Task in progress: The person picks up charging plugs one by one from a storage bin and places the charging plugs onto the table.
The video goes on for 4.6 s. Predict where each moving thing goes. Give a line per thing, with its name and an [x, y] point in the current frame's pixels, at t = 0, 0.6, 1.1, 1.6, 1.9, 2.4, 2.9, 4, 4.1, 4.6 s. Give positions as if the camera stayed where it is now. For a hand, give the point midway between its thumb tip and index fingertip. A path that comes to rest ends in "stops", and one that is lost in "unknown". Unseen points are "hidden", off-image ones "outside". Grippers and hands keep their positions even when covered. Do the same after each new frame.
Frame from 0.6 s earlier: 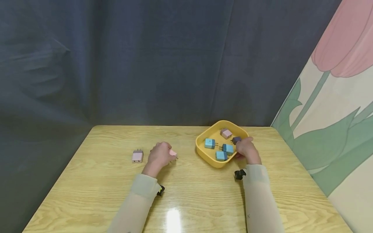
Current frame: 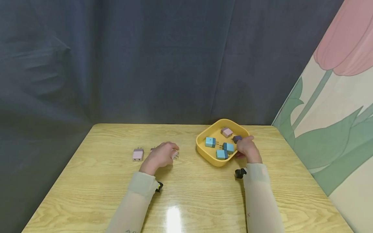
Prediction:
left hand: [179, 154] [180, 152] [181, 153] [179, 153] [179, 153] [178, 153] [179, 152] [181, 147] [183, 147] [205, 144]

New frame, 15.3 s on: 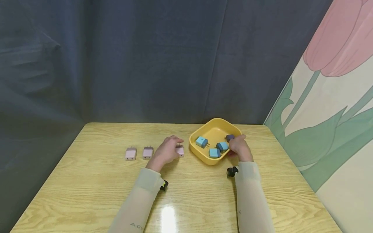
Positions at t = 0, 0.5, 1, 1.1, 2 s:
left hand: [185, 148] [185, 149] [187, 148] [187, 148] [198, 140]

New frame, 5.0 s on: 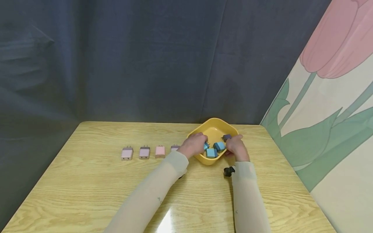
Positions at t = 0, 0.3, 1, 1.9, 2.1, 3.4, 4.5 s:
blue charging plug: [206, 146] [206, 147] [205, 147] [205, 147] [206, 146] [206, 144] [172, 144]
left hand: [209, 146] [208, 148] [208, 147] [208, 148] [208, 147] [211, 143] [182, 145]

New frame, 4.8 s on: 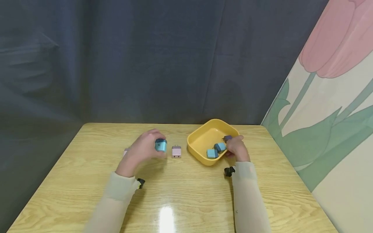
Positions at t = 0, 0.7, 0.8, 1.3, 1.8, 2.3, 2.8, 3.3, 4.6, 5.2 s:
blue charging plug: [161, 146] [121, 162] [120, 167] [125, 170] [126, 170] [124, 170] stops
left hand: [170, 147] [128, 163] [126, 167] [128, 171] [128, 171] [128, 171] [128, 170] [127, 168] [133, 158] [141, 151]

